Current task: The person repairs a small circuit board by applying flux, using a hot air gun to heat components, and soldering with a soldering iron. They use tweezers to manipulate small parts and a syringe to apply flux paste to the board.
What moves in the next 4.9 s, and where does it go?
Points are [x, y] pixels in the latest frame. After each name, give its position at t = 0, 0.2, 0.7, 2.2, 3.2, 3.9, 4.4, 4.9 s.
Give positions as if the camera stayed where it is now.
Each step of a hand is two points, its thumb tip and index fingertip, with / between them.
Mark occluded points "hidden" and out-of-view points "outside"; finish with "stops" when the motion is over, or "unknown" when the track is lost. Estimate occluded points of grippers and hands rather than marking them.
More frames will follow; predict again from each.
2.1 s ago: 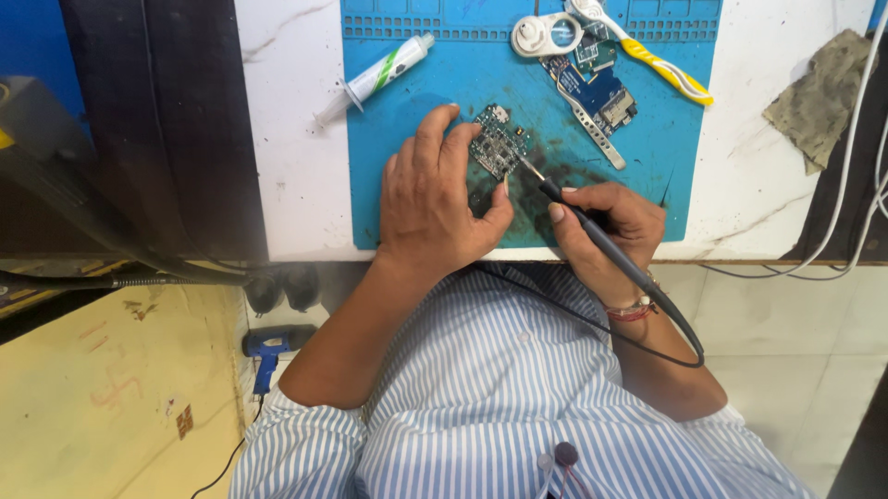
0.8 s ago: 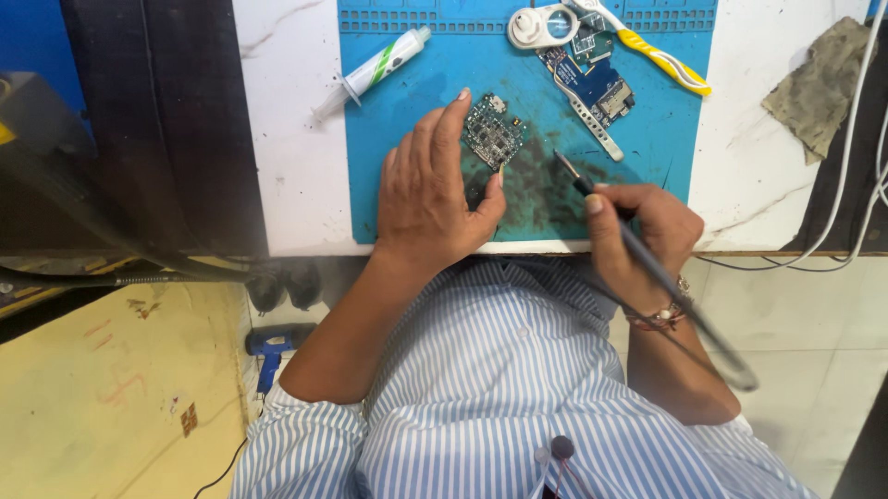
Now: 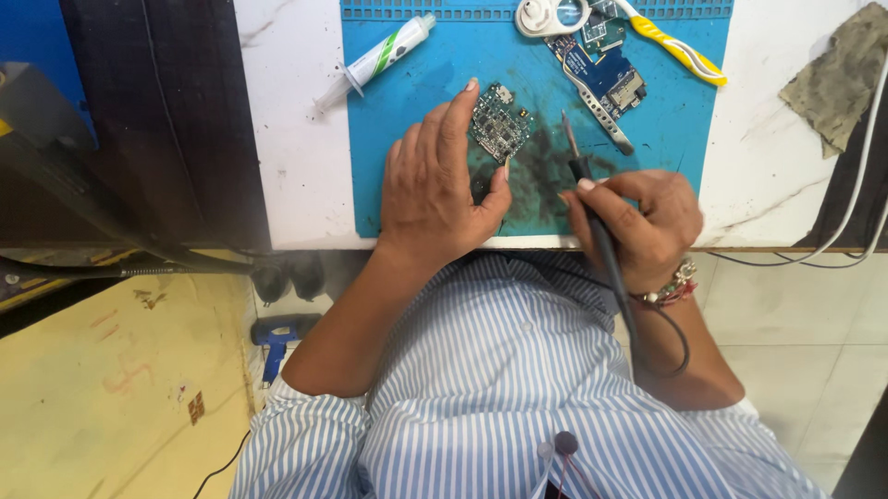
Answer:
black corded soldering iron: [601, 231] [669, 225] [873, 245] [606, 226] stops
right hand: [568, 194]/[587, 187] [616, 177]/[651, 152] outside [559, 183]/[570, 174] stops

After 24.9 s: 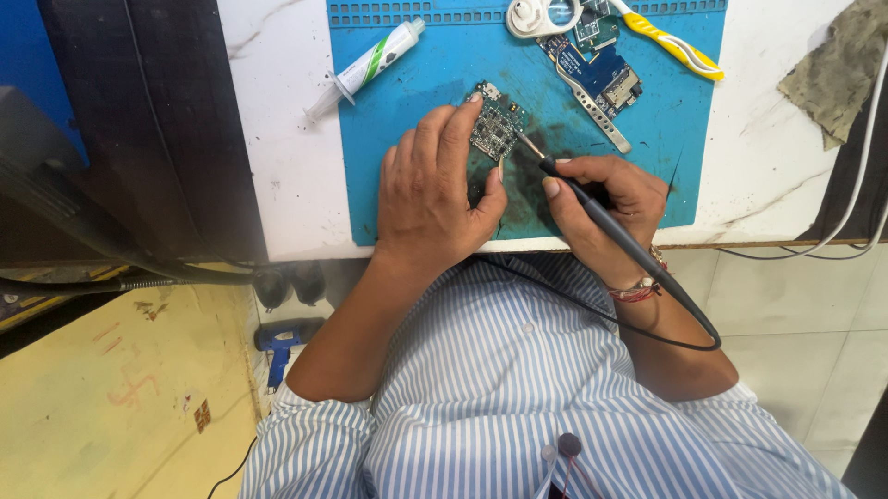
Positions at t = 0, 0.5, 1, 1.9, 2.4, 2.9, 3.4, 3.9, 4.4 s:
left hand: [493, 175]/[470, 100] [495, 175]/[472, 101] [494, 173]/[471, 99] [486, 177]/[472, 93] [492, 173]/[479, 140] stops

